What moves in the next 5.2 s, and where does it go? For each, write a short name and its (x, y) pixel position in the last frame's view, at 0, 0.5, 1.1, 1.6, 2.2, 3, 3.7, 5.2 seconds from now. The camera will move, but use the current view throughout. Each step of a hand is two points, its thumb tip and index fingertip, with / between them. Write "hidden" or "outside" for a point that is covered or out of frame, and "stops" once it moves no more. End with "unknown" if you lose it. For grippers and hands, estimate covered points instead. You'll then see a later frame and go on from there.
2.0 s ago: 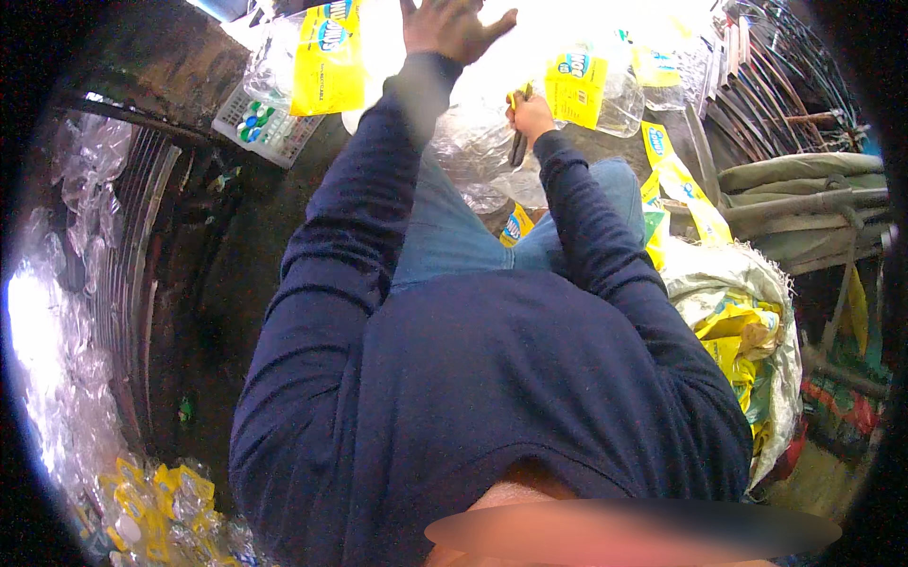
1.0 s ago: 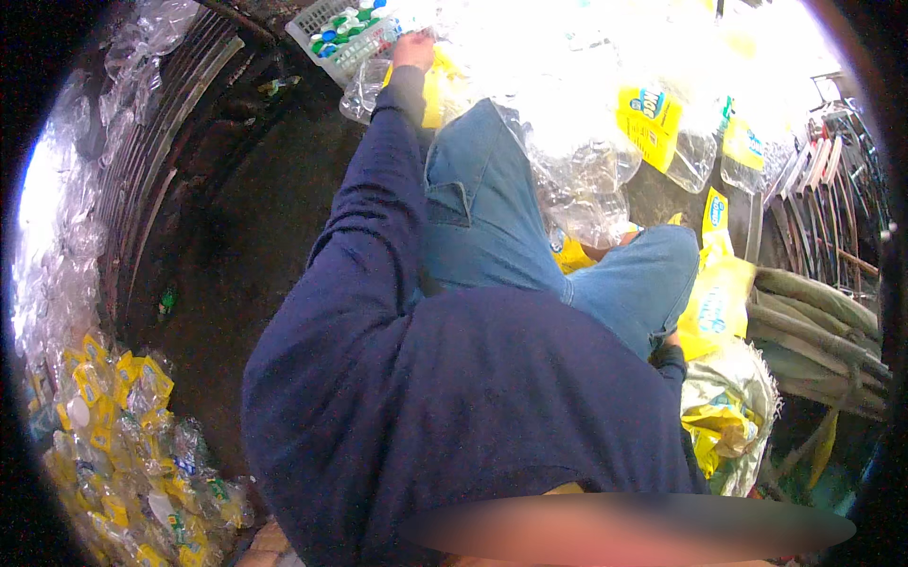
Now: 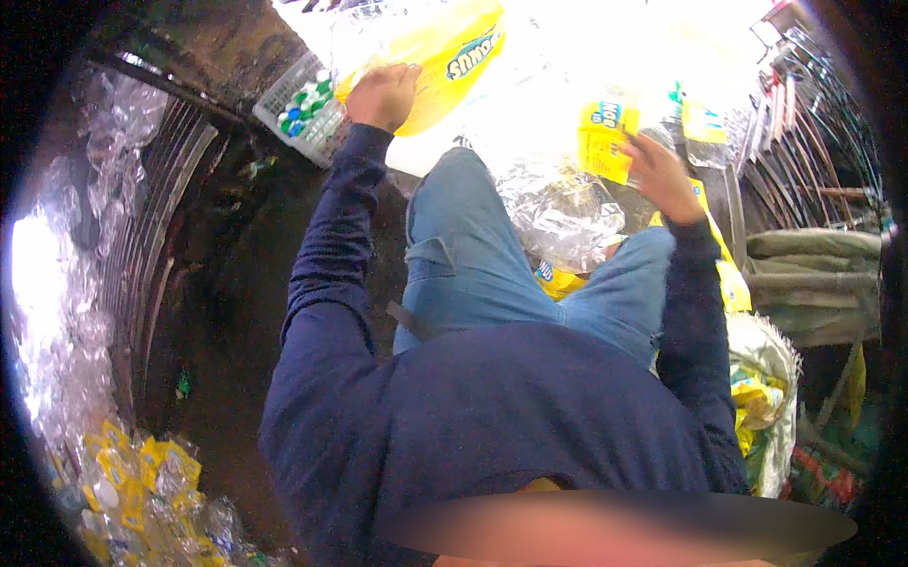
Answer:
dark-handled utility knife: hidden (533, 114) (545, 123) (597, 250) (774, 248) hidden hidden (657, 135)
large clear plastic bottle: (426, 68) (468, 97) (349, 160) (384, 109) (412, 190) hidden hidden hidden
yellow bottle label: (440, 64) (474, 92) (534, 88) (489, 223) (687, 192) (697, 318) hidden hidden
large clear plastic bottle: hidden hidden hidden hidden hidden hidden (447, 176) (522, 190)
yellow bottle label: hidden hidden hidden hidden hidden hidden (443, 150) outside
left hand: (417, 70)/(407, 78) (439, 43)/(449, 44) (543, 38)/outside (354, 42)/(331, 45) (466, 272)/(467, 215) (625, 145)/(625, 104) (406, 174)/(409, 177) outside
right hand: (633, 161)/(628, 149) (535, 120)/(539, 121) (575, 65)/(567, 54) (585, 229)/(580, 201) (769, 237)/(776, 234) (699, 334)/(704, 338) (696, 342)/(696, 351) (632, 121)/(628, 119)

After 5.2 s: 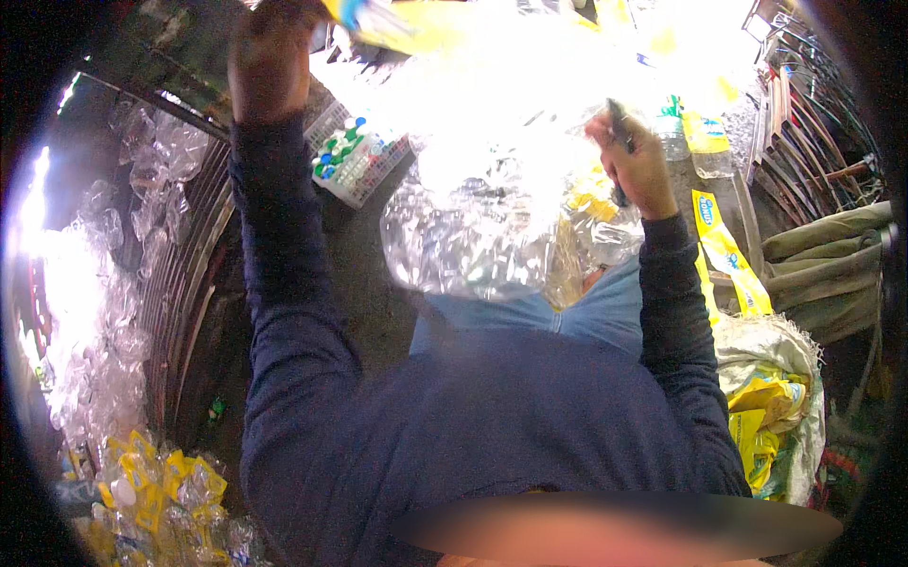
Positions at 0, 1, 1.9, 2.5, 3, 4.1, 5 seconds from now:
dark-handled utility knife: (620, 142) hidden (665, 371) (697, 254) (685, 249) hidden hidden
yellow bottle label: (404, 26) (764, 318) (693, 301) hidden hidden hidden hidden
yellow bottle label: (603, 180) (603, 180) (589, 220) (592, 224) (594, 215) (598, 213) (664, 218)
left hand: (321, 27)/(336, 25) (424, 156)/(390, 135) (585, 191)/(576, 181) (600, 198)/(576, 186) (597, 185)/(579, 173) (604, 194)/(586, 170) (701, 337)/(714, 291)
right hand: (594, 133)/(594, 133) (690, 332)/(693, 335) (654, 367)/(653, 364) (684, 238)/(686, 234) (675, 243)/(670, 239) (594, 161)/(601, 164) (700, 263)/(713, 253)

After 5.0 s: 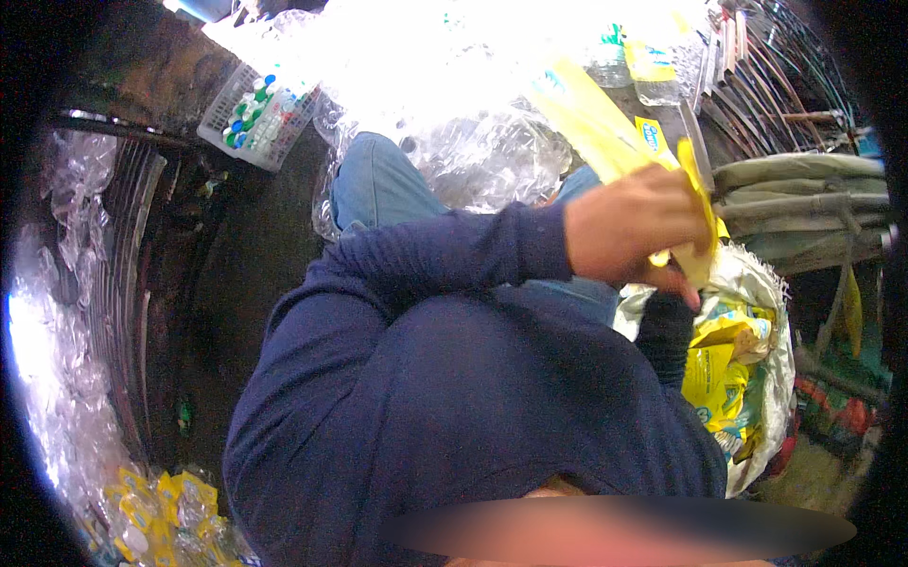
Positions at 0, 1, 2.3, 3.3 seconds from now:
dark-handled utility knife: hidden (664, 301) (621, 173) hidden
yellow bottle label: (617, 149) (650, 238) hidden hidden
left hand: (681, 290)/(693, 239) (433, 124)/(476, 84) (507, 147)/(504, 139) (416, 53)/(395, 50)
right hand: (665, 200)/(678, 189) (672, 259)/(671, 252) (631, 133)/(616, 129) (629, 251)/(628, 255)

